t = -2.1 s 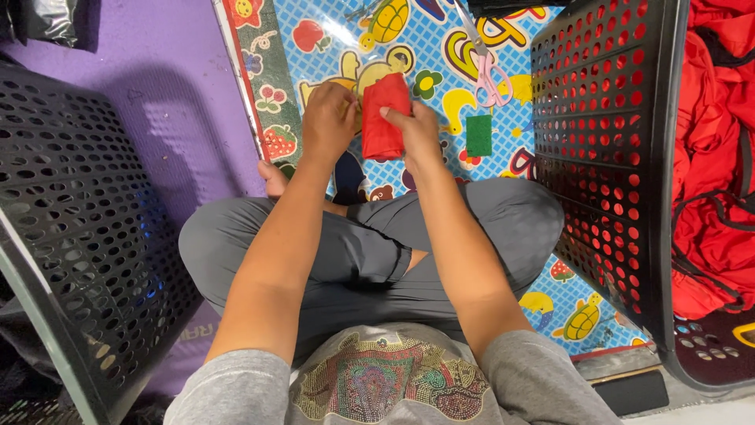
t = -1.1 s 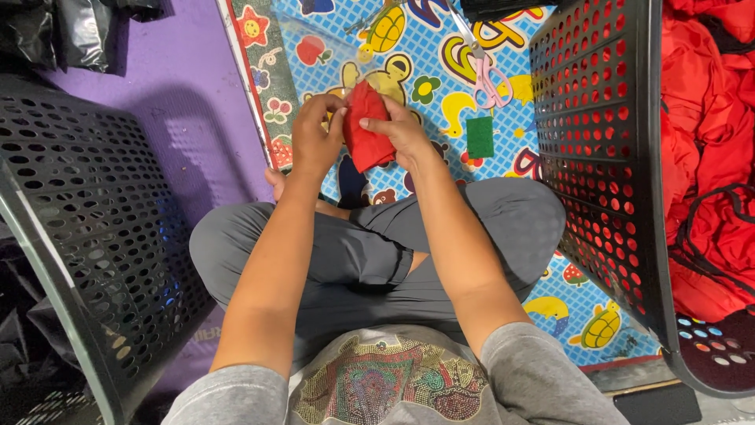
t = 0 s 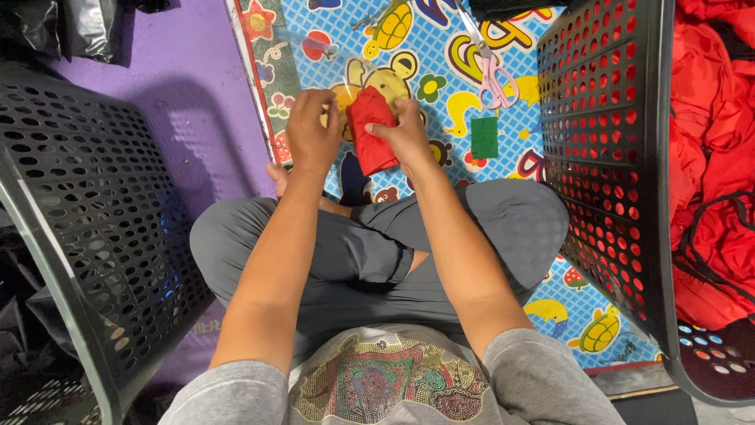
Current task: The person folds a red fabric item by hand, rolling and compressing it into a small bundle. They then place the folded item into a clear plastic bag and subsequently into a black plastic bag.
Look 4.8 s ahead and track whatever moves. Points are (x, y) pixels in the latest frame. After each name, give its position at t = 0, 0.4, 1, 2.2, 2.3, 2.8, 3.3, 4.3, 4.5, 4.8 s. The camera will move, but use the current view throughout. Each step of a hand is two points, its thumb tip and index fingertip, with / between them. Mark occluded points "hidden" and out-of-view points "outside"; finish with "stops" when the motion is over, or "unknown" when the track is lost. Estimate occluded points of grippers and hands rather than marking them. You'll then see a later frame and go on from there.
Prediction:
folded red fabric item: (373, 130) (370, 120) (358, 113) (369, 93) (370, 91) (365, 87) (354, 90) (348, 85) (362, 75) (365, 72)
clear plastic bag: (324, 68) (330, 68) (334, 71) (357, 66) (359, 66) (352, 66) (345, 73) (343, 69) (362, 70) (369, 75)
left hand: (329, 102)/(332, 96) (363, 114)/(363, 115) (354, 108)/(334, 92) (338, 114)/(338, 103) (339, 114)/(338, 104) (344, 96)/(338, 94) (354, 100)/(333, 87) (340, 94)/(324, 79) (344, 97)/(344, 85) (376, 112)/(362, 97)
right hand: (360, 126)/(387, 104) (355, 117)/(366, 103) (351, 111)/(359, 98) (368, 92)/(372, 86) (370, 91)/(375, 83) (370, 91)/(377, 80) (358, 97)/(367, 89) (356, 99)/(370, 94) (373, 90)/(386, 91) (370, 93)/(389, 88)

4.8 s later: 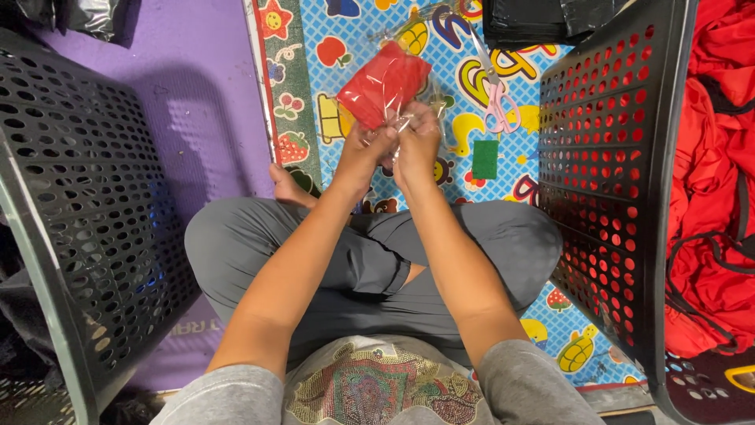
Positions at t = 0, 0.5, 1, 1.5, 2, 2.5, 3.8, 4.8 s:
folded red fabric item: (383, 86) (368, 90) (378, 89) (347, 101) (342, 112) (316, 104) (301, 82) (370, 120)
clear plastic bag: (387, 90) (378, 95) (390, 96) (373, 103) (368, 113) (355, 109) (330, 95) (374, 93)
left hand: (392, 126)/(377, 109) (383, 116)/(370, 98) (334, 101)/(332, 74) (353, 106)/(347, 70) (348, 114)/(340, 77) (317, 83)/(316, 68) (287, 60)/(292, 56) (335, 86)/(335, 85)
right hand: (386, 107)/(405, 104) (379, 114)/(395, 108) (387, 113)/(404, 103) (384, 118)/(381, 108) (387, 126)/(379, 94) (431, 126)/(377, 108) (458, 88)/(468, 84) (392, 118)/(399, 108)

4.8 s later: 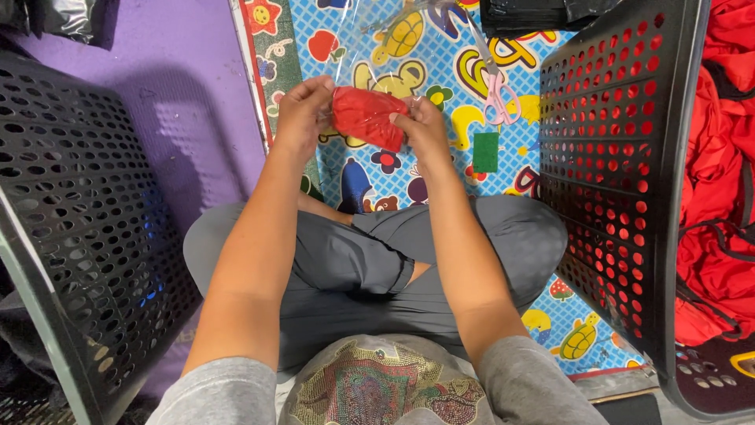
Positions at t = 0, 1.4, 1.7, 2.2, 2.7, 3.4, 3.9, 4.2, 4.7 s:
folded red fabric item: (368, 117) (371, 120) (362, 126) (361, 127) (364, 125) (369, 96) (365, 85) (361, 86) (367, 110)
clear plastic bag: (372, 89) (375, 109) (365, 113) (364, 114) (367, 113) (369, 92) (365, 80) (351, 81) (369, 104)
left hand: (330, 82)/(330, 81) (357, 135)/(356, 90) (341, 148)/(361, 100) (348, 153)/(359, 105) (340, 141)/(352, 113) (346, 88)/(343, 94) (353, 68)/(347, 69) (314, 54)/(306, 53) (347, 128)/(355, 96)
right hand: (391, 114)/(398, 103) (366, 156)/(361, 120) (366, 159)/(367, 110) (369, 157)/(366, 113) (378, 143)/(375, 113) (383, 102)/(384, 86) (383, 98)/(377, 79) (367, 121)/(376, 81) (376, 129)/(381, 99)

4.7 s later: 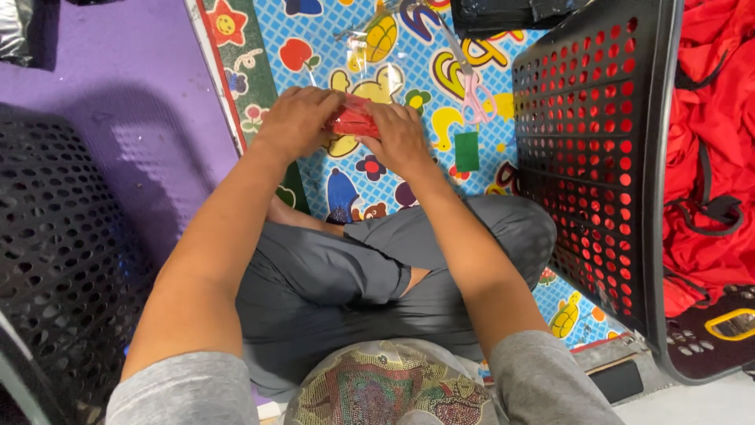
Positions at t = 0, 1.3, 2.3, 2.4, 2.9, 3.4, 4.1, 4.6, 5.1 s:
folded red fabric item: (352, 118) (366, 103) (359, 101) (362, 100) (378, 120) (379, 119) stops
clear plastic bag: (354, 111) (367, 95) (365, 92) (368, 92) (383, 110) (388, 107) stops
left hand: (332, 137)/(338, 104) (366, 110)/(367, 71) (363, 110)/(366, 69) (365, 112)/(365, 71) (381, 127)/(378, 91) (384, 117)/(381, 89) stops
right hand: (362, 137)/(366, 106) (369, 103)/(374, 64) (358, 105)/(370, 66) (367, 93)/(381, 60) outside outside outside outside unknown

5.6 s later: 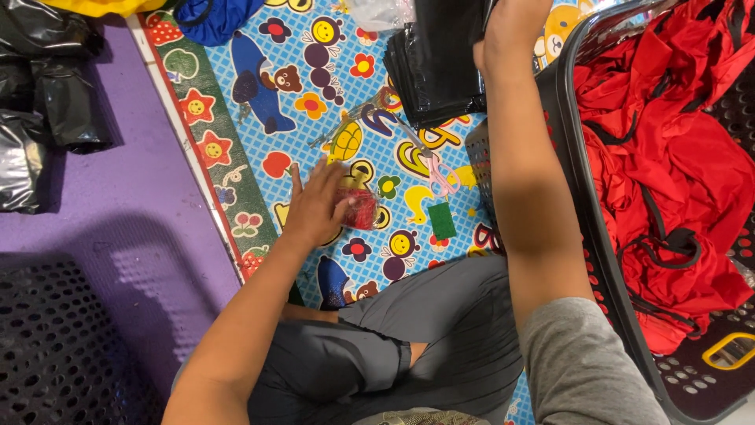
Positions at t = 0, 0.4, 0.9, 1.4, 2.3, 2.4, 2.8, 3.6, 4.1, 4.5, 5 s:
folded red fabric item: (356, 208) (352, 219) (352, 219) (352, 219) (351, 213) (347, 215) (341, 220) (363, 205) (335, 233) (341, 235) (335, 225)
clear plastic bag: (357, 205) (340, 217) hidden hidden (354, 214) (349, 216) (339, 218) (363, 204) (332, 230) (341, 235) (337, 229)
black plastic bag: (452, 41) (354, 146) (348, 199) (371, 176) (269, 207) (260, 204) (223, 192) (247, 211) (258, 214) (278, 201) (284, 197)
left hand: (357, 198)/(348, 170) (302, 174)/(285, 145) (281, 162)/(269, 159) (244, 156)/(246, 152) (302, 223)/(290, 197) (295, 221)/(283, 198) (252, 211)/(249, 204) (290, 215)/(284, 212) (300, 211)/(297, 207) (313, 212)/(315, 207) (309, 229)/(286, 235)
right hand: outside (448, 55)/(433, 53) (453, 157)/(453, 158) (440, 158)/(441, 159) (367, 197)/(363, 189) (351, 203)/(356, 185) (339, 222)/(349, 196) (366, 206)/(377, 181) (335, 233)/(338, 207) (336, 232)/(339, 209) (339, 216)/(344, 199)

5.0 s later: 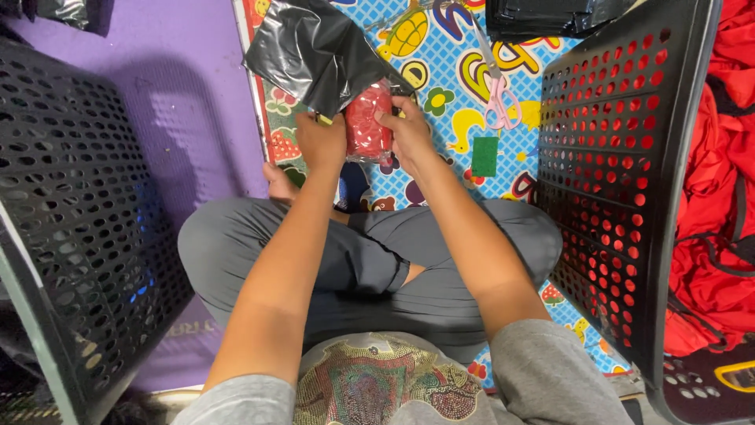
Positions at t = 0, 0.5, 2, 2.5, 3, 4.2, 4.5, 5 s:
folded red fabric item: (368, 120) (365, 121) (368, 110) (359, 106) (361, 98) (355, 91) (346, 90) (344, 91)
clear plastic bag: (368, 122) (365, 123) (370, 110) (360, 106) (362, 97) (355, 88) (346, 88) (345, 89)
black plastic bag: (316, 54) (309, 57) (318, 59) (316, 54) (306, 59) (285, 78) (277, 87) (278, 91)
left hand: (340, 118)/(316, 118) (329, 119)/(324, 110) (339, 121)/(340, 118) (328, 118)/(327, 111) (335, 125)/(332, 120) (342, 105)/(339, 101) (334, 95)/(331, 86) (324, 93)/(325, 86)
right hand: (375, 111)/(385, 96) (374, 110)/(380, 99) (365, 112)/(391, 104) (354, 111)/(381, 100) (358, 99)/(384, 97) (351, 113)/(361, 114) (350, 115)/(364, 104) (344, 117)/(352, 101)

